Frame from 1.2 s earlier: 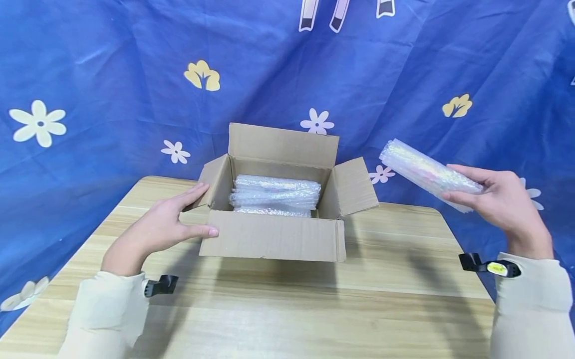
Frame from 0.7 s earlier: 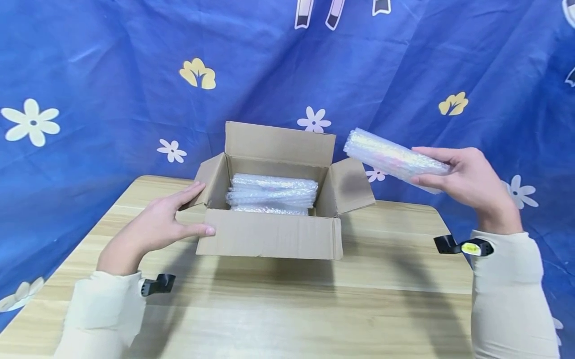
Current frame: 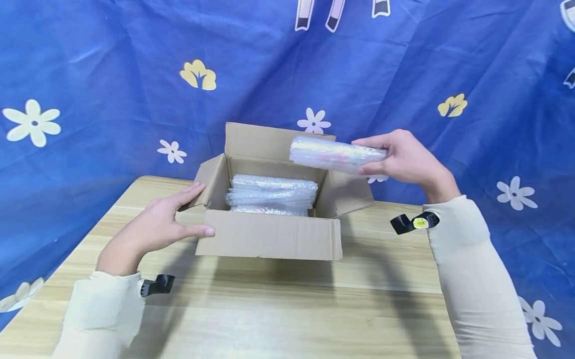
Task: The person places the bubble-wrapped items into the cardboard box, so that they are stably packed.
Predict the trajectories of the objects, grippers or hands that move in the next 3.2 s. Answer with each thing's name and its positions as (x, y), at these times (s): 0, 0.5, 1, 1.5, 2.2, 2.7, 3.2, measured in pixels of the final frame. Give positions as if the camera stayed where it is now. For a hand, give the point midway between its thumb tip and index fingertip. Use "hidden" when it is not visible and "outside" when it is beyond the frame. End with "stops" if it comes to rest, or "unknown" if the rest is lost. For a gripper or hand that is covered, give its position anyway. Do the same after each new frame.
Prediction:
bubble-wrapped pink item: (338, 157) (300, 163) (272, 185) (262, 193) (259, 202) (261, 210) (261, 210)
right hand: (340, 159) (304, 164) (280, 179) (266, 188) (262, 198) (267, 188) (285, 182)

